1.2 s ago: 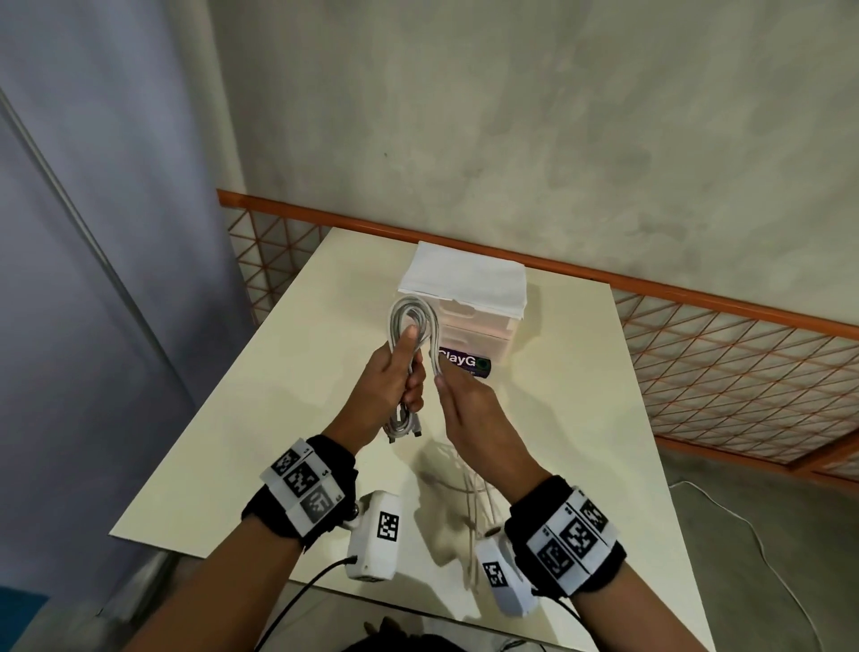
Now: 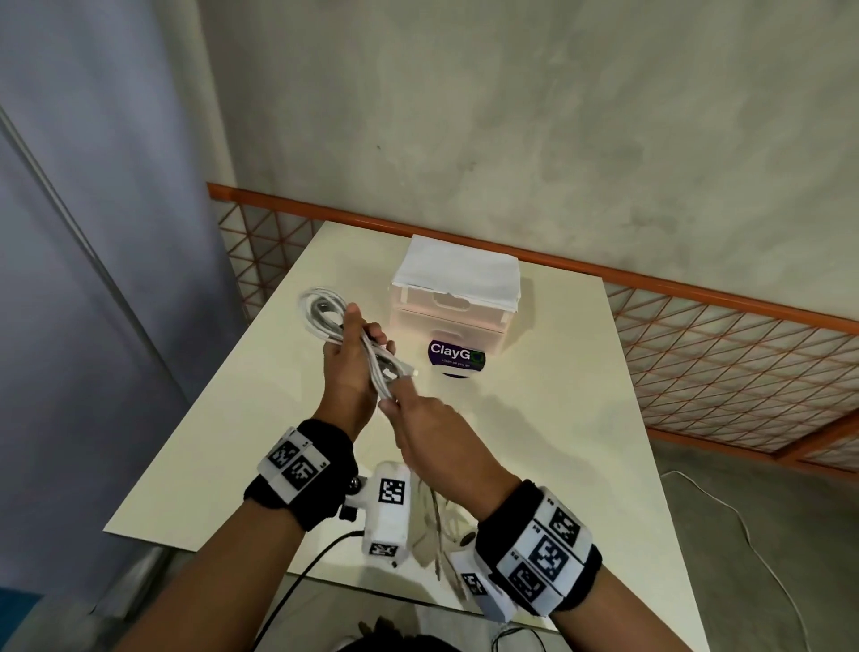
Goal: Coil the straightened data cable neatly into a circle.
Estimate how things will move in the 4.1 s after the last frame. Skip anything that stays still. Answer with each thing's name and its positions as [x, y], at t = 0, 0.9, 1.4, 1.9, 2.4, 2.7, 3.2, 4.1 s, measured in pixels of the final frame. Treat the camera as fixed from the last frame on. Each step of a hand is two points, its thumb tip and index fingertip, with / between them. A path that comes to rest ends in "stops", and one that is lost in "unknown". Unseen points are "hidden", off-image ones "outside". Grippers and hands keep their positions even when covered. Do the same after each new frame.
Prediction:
white data cable bundle: [360, 347] [412, 368] [411, 381] [417, 389] [427, 401] [427, 399] [418, 394] [427, 408]
left hand: [357, 304]/[375, 329] [427, 326]/[419, 368] [431, 338]/[446, 381] [447, 353]/[443, 400] [455, 356]/[444, 409] [435, 336]/[445, 405] [440, 348]/[427, 397] [455, 394]/[446, 424]
right hand: [380, 402]/[389, 395] [443, 365]/[453, 386] [418, 408]/[442, 387] [419, 405]/[450, 377] [447, 332]/[440, 350] [447, 332]/[424, 320] [441, 373]/[472, 390] [414, 324]/[426, 308]

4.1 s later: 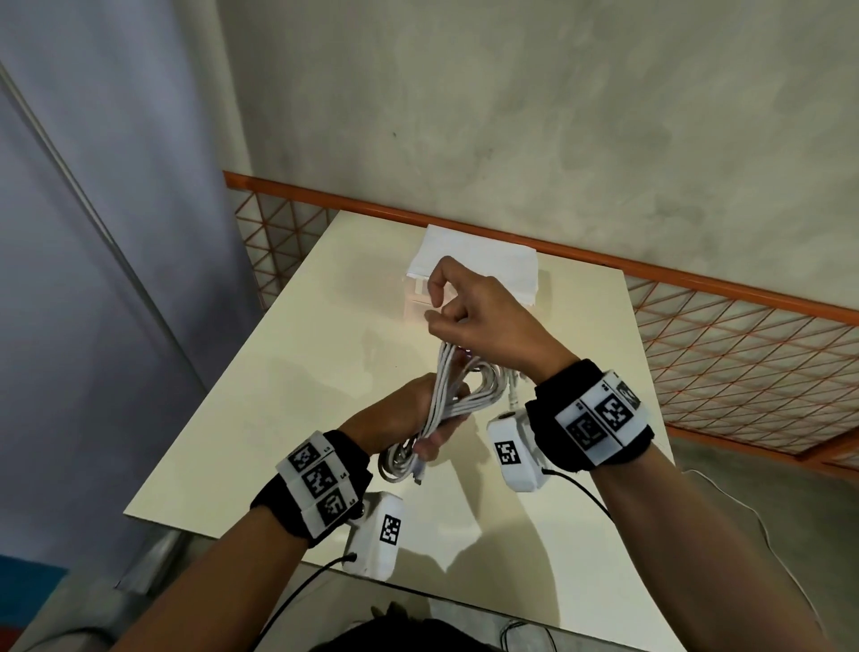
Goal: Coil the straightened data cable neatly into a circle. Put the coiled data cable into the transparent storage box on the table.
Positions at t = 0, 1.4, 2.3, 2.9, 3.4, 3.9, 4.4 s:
white data cable bundle: [440, 403] [433, 382] [433, 373] [430, 365] [419, 387] [419, 397] [443, 406]
left hand: [469, 390]/[460, 420] [459, 343]/[459, 370] [456, 349]/[453, 373] [449, 341]/[459, 354] [403, 293]/[408, 325] [410, 310]/[405, 343] [434, 345]/[427, 353]
right hand: [428, 317]/[440, 301] [460, 329]/[448, 358] [412, 408]/[405, 398] [406, 390]/[418, 368] [400, 419]/[409, 425] [411, 432]/[423, 439] [433, 426]/[454, 430]

